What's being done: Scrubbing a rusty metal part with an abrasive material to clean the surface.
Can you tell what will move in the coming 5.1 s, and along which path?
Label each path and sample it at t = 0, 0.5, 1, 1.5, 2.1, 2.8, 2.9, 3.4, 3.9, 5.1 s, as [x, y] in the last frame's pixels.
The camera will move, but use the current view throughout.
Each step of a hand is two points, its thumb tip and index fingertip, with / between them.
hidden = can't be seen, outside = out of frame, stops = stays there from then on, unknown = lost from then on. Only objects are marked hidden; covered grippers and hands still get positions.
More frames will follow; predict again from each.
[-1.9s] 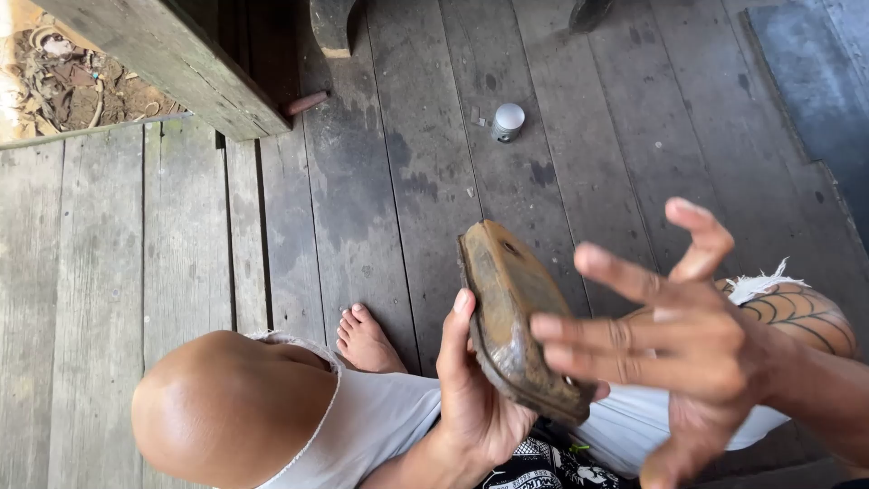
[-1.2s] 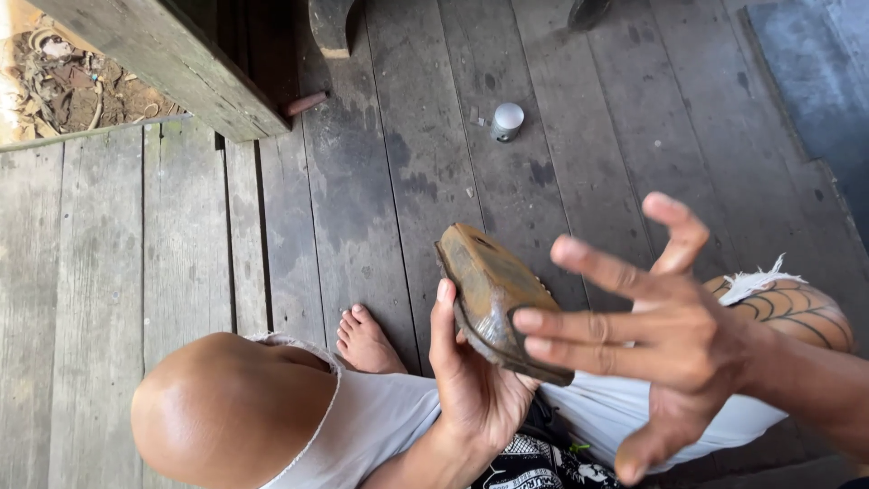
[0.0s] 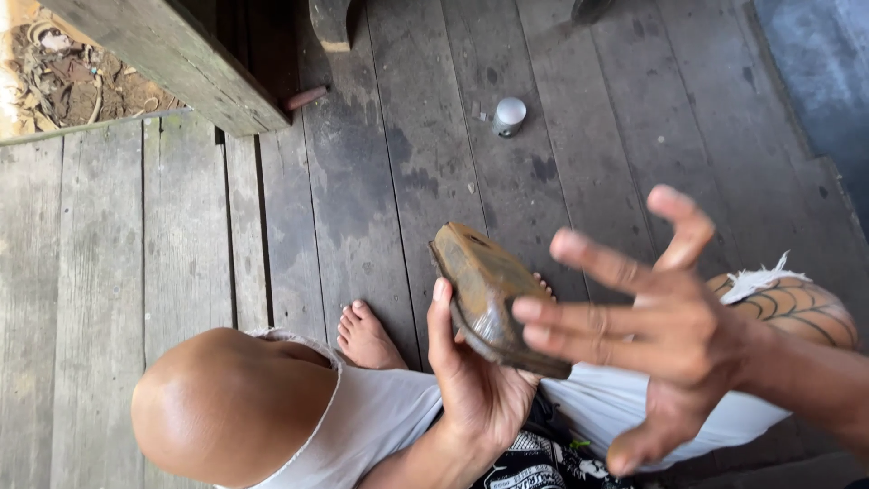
rusty metal cover: [494, 299] [506, 304] [518, 310] [415, 267] [299, 134] [377, 135] [378, 144] [397, 247] [377, 179] [424, 154]
small dark sandpaper piece: [523, 327] [533, 317] [542, 234] [549, 158] [549, 158] [549, 158] [549, 158] [531, 179] [513, 170] [514, 189]
left hand: [437, 290]/[505, 267] [445, 288]/[526, 270] [446, 288]/[550, 275] [351, 260]/[465, 209] [243, 129]/[362, 74] [344, 134]/[441, 92] [346, 141]/[442, 101] [342, 234]/[409, 205] [335, 177]/[427, 138] [370, 159]/[431, 129]
right hand: [617, 457]/[525, 343] [641, 440]/[542, 328] [681, 481]/[559, 335] [664, 178]/[672, 171] [561, 119]/[566, 104] [547, 141]/[551, 141] [542, 137]/[544, 129] [527, 181]/[523, 170] [518, 170]/[520, 158] [500, 168]/[492, 147]

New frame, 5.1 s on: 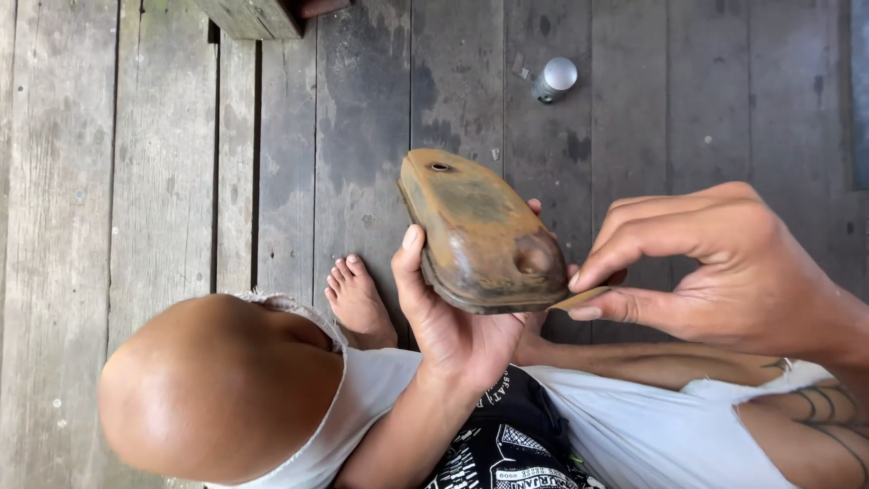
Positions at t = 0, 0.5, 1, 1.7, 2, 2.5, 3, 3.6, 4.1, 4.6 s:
rusty metal cover: [481, 231] [506, 285] [510, 287] [511, 296] [510, 294] [526, 301] [531, 307] [529, 307] [533, 299] [553, 320]
small dark sandpaper piece: [580, 297] [587, 364] [593, 368] [583, 354] [585, 356] [587, 354] [588, 350] [609, 350] [601, 347] [682, 237]
left hand: [412, 232]/[491, 189] [461, 292]/[519, 256] [472, 298]/[523, 257] [462, 296]/[529, 264] [465, 298]/[527, 266] [487, 299]/[553, 277] [491, 301]/[561, 279] [489, 308]/[563, 284] [491, 296]/[555, 272] [494, 302]/[581, 289]
right hand: [590, 318]/[588, 294] [609, 407]/[618, 381] [596, 412]/[628, 397] [591, 397]/[607, 366] [591, 391]/[618, 380] [592, 386]/[620, 374] [594, 378]/[623, 372] [604, 385]/[636, 374] [604, 392]/[629, 375] [699, 258]/[740, 256]

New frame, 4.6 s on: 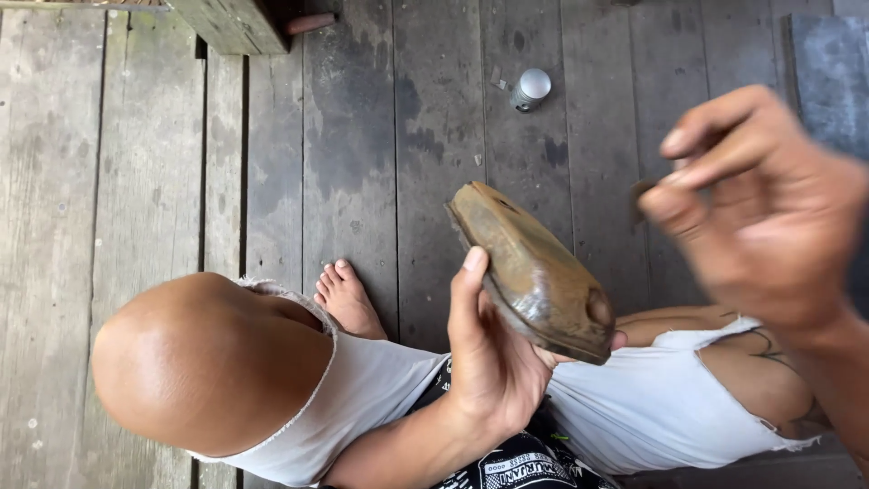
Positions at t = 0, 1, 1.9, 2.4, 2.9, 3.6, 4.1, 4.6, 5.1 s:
rusty metal cover: [530, 273] [546, 320] [529, 285] [519, 282] [518, 282] [480, 260] [484, 262] [487, 262] [469, 265]
small dark sandpaper piece: [641, 198] [692, 320] [595, 304] [558, 288] [557, 284] [537, 299] [535, 292] [530, 291] [543, 292]
left hand: [475, 256]/[554, 247] [467, 296]/[590, 288] [479, 263]/[560, 267] [466, 261]/[545, 270] [467, 268]/[549, 259] [429, 260]/[507, 244] [433, 261]/[508, 247] [434, 261]/[514, 247] [407, 274]/[464, 238]
right hand: [652, 201]/[685, 192] [710, 319]/[725, 286] [583, 346]/[562, 308] [555, 414]/[546, 316] [580, 441]/[555, 295] [574, 461]/[531, 328] [579, 455]/[529, 318] [586, 454]/[534, 321] [626, 460]/[551, 308]

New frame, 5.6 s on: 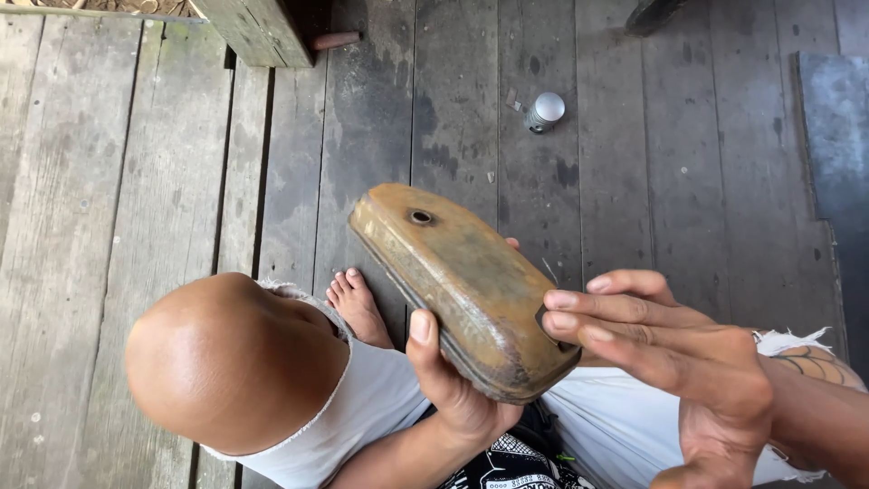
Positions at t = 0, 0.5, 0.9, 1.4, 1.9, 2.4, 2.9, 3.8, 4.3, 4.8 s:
rusty metal cover: [462, 292] [519, 296] [540, 323] [542, 302] [564, 294] [550, 287] [522, 274] [549, 284] [608, 262] [547, 278]
small dark sandpaper piece: [551, 322] [571, 304] [584, 318] [576, 306] [588, 295] [578, 349] [570, 352] [630, 345] [719, 303] [620, 323]
left hand: [417, 319]/[461, 240] [455, 302]/[568, 268] [464, 317]/[593, 289] [472, 291]/[580, 264] [495, 281]/[572, 262] [494, 329]/[553, 275] [459, 308]/[516, 284] [504, 333]/[544, 269] [578, 325]/[603, 212] [412, 204]/[579, 195]
right hand: [642, 475]/[585, 339] [656, 451]/[605, 313] [655, 487]/[628, 335] [647, 479]/[642, 318] [635, 439]/[617, 332] [641, 487]/[634, 415] [547, 469]/[560, 346] outside/[624, 358] [656, 450]/[703, 310] [553, 428]/[612, 338]

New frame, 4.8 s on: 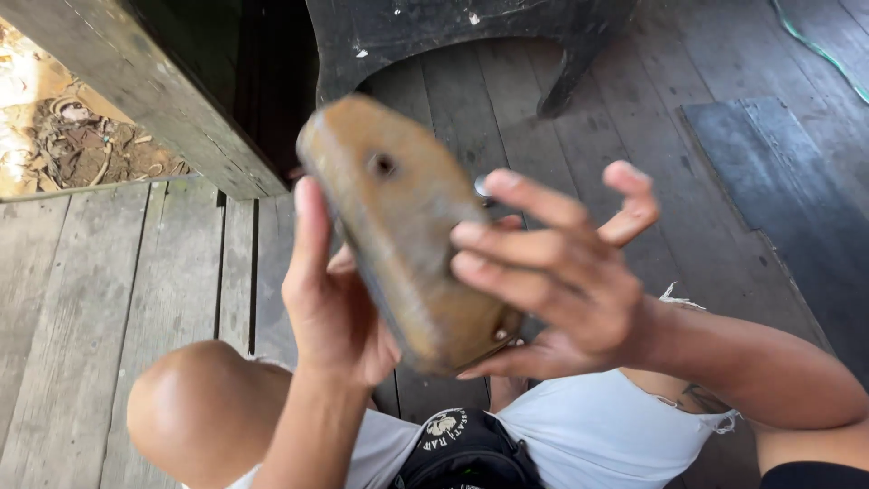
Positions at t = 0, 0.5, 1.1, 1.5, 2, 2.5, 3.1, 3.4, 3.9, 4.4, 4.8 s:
rusty metal cover: [407, 238] [358, 306] [424, 296] [418, 319] [417, 335] [425, 342] [413, 340] stops
small dark sandpaper piece: [464, 258] [385, 315] [460, 312] [439, 333] [430, 352] [439, 343] [436, 331] [435, 350] [438, 351] [440, 340] [427, 367]
left hand: [299, 197]/[408, 176] [266, 278]/[349, 224] [330, 228]/[463, 227] [332, 260]/[450, 256] [334, 279]/[427, 277] [343, 288]/[441, 287] [330, 288]/[431, 283] [328, 291]/[421, 286] [330, 290]/[426, 285] [326, 290]/[439, 285] [328, 289]/[433, 279]
right hand: [446, 360]/[454, 265] [438, 443]/[389, 325] [495, 472]/[453, 325] [485, 473]/[438, 350] [484, 476]/[427, 368] [482, 474]/[434, 354] [489, 466]/[434, 345] [496, 474]/[434, 367] [495, 480]/[435, 366] [497, 472]/[440, 357] [496, 472]/[429, 382]

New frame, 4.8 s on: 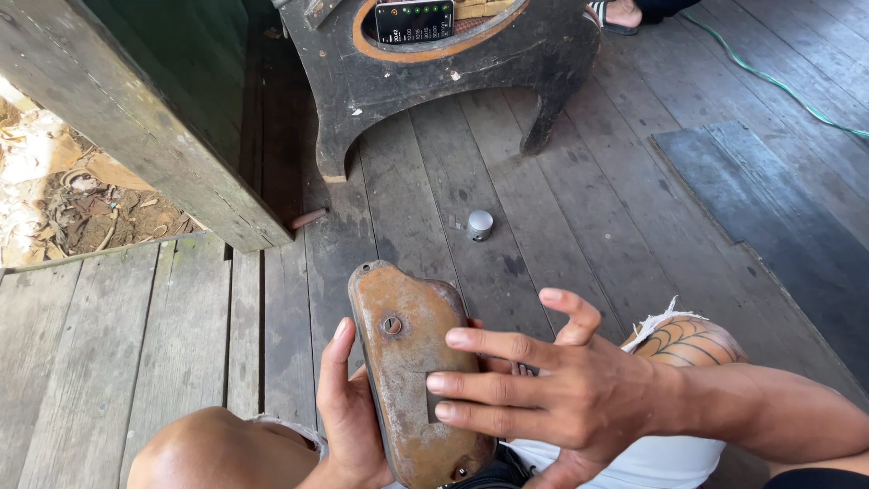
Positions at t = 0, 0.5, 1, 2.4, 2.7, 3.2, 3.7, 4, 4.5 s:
small dark sandpaper piece: [443, 398] [437, 397] [437, 377] [430, 406] [432, 403] [432, 414] [437, 395] [437, 408] [442, 368]
left hand: [340, 332]/[438, 313] [342, 333]/[444, 319] [342, 333]/[432, 316] [336, 336]/[432, 321] [333, 339]/[416, 326] [336, 335]/[450, 320] [334, 335]/[423, 312] [339, 334]/[444, 314] [341, 336]/[430, 306]
right hand: outside/[445, 413] outside/[436, 413] outside/[436, 389] outside/[432, 421] outside/[432, 417] outside/[435, 427] outside/[434, 408] outside/[437, 423] outside/[437, 410]

